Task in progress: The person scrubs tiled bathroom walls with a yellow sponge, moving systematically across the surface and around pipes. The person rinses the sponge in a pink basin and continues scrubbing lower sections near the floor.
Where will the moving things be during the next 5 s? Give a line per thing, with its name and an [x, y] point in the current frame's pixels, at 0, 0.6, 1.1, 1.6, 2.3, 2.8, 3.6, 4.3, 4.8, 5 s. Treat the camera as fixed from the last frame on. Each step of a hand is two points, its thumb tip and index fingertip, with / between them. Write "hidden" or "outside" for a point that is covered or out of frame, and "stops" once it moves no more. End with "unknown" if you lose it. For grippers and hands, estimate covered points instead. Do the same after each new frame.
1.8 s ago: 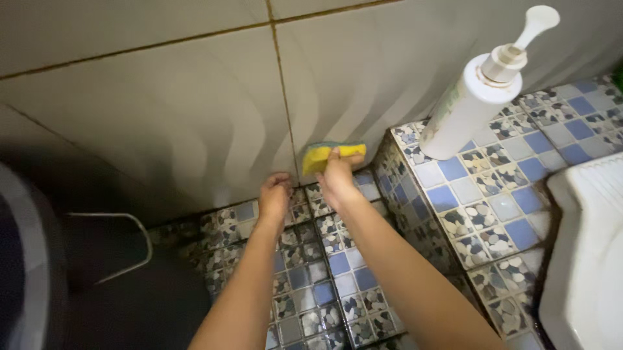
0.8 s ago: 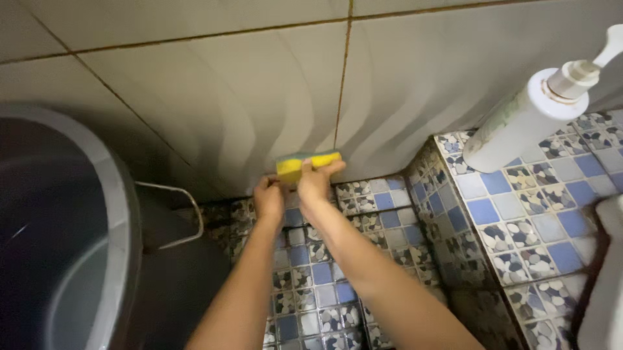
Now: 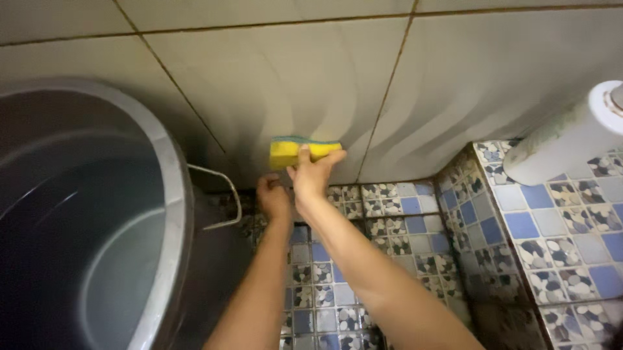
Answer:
yellow and green sponge: [303, 153] [298, 177] [264, 165] [358, 174] [281, 179] [357, 170] [289, 153] [397, 168] [384, 181] [390, 185]
left hand: [277, 183]/[278, 177] [271, 195]/[270, 187] [251, 180]/[252, 177] [283, 192]/[286, 189] [270, 199]/[262, 184] [286, 196]/[280, 184] [263, 175]/[259, 166] [321, 184]/[323, 177] [335, 191]/[337, 186] [331, 193]/[334, 187]
right hand: [304, 148]/[328, 145] [295, 171]/[319, 175] [265, 161]/[290, 162] [356, 169]/[380, 169] [297, 179]/[289, 176] [369, 176]/[360, 174] [308, 159]/[298, 156] [410, 170]/[401, 169] [390, 177]/[393, 174] [397, 180]/[398, 176]

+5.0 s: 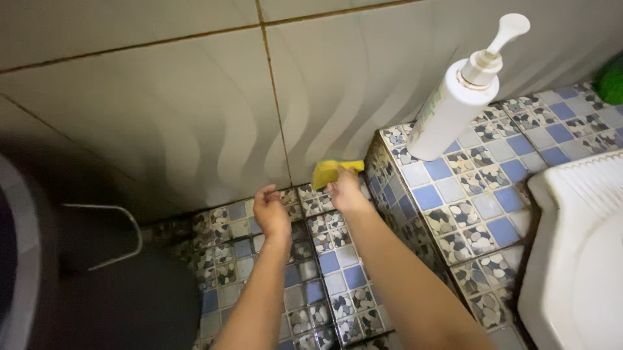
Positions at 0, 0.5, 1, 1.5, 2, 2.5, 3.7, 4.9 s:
yellow and green sponge: [336, 172] [339, 172] [336, 167] [341, 175] [344, 147] [337, 168] outside hidden
left hand: [271, 193]/[274, 186] [280, 197]/[280, 187] [283, 194]/[281, 187] [280, 197]/[281, 189] [288, 178]/[291, 170] [288, 182]/[291, 173] outside outside
right hand: [340, 166]/[342, 163] [345, 165]/[339, 164] [338, 160]/[341, 159] [343, 170]/[349, 165] [334, 148]/[364, 144] [335, 170]/[350, 162] outside outside

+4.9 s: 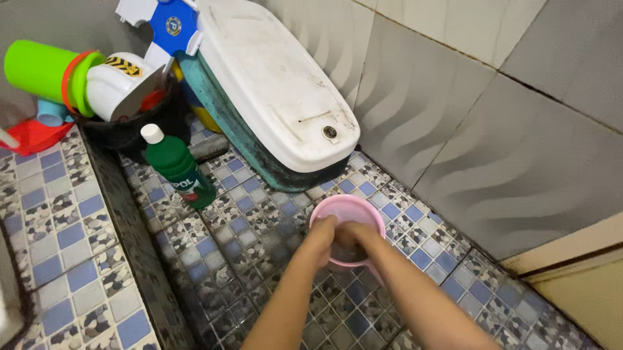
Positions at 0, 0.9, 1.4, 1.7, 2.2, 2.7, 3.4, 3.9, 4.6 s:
yellow and green sponge: hidden hidden [363, 220] [367, 214] [362, 193] [310, 195] [197, 201] hidden hidden
left hand: [337, 220]/[341, 220] [355, 209]/[359, 208] [335, 199]/[341, 191] [343, 196]/[343, 192] [345, 192]/[355, 197] [358, 200]/[360, 194] [195, 199]/[184, 190] unknown
right hand: [334, 242]/[334, 240] [356, 235]/[353, 223] [343, 211]/[335, 206] [355, 185]/[351, 192] [348, 184]/[345, 184] [360, 191]/[355, 196] [193, 186]/[186, 158] unknown

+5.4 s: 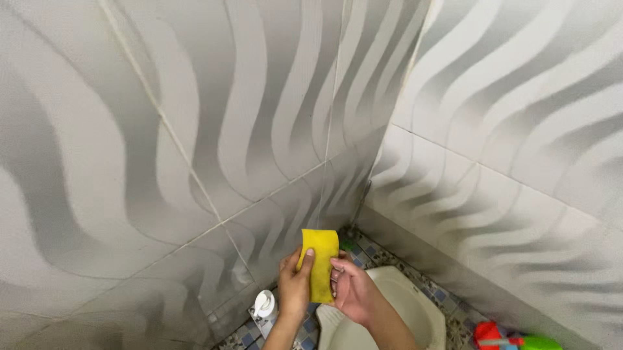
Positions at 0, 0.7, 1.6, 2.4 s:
yellow and green sponge: [320, 264] [312, 220] [310, 169] [264, 176]
left hand: [309, 251]/[305, 245] [299, 226]/[296, 219] [238, 224]/[234, 215] [220, 248]/[193, 236]
right hand: [334, 259]/[328, 254] [315, 210]/[316, 210] [294, 183]/[312, 167] [246, 187]/[265, 173]

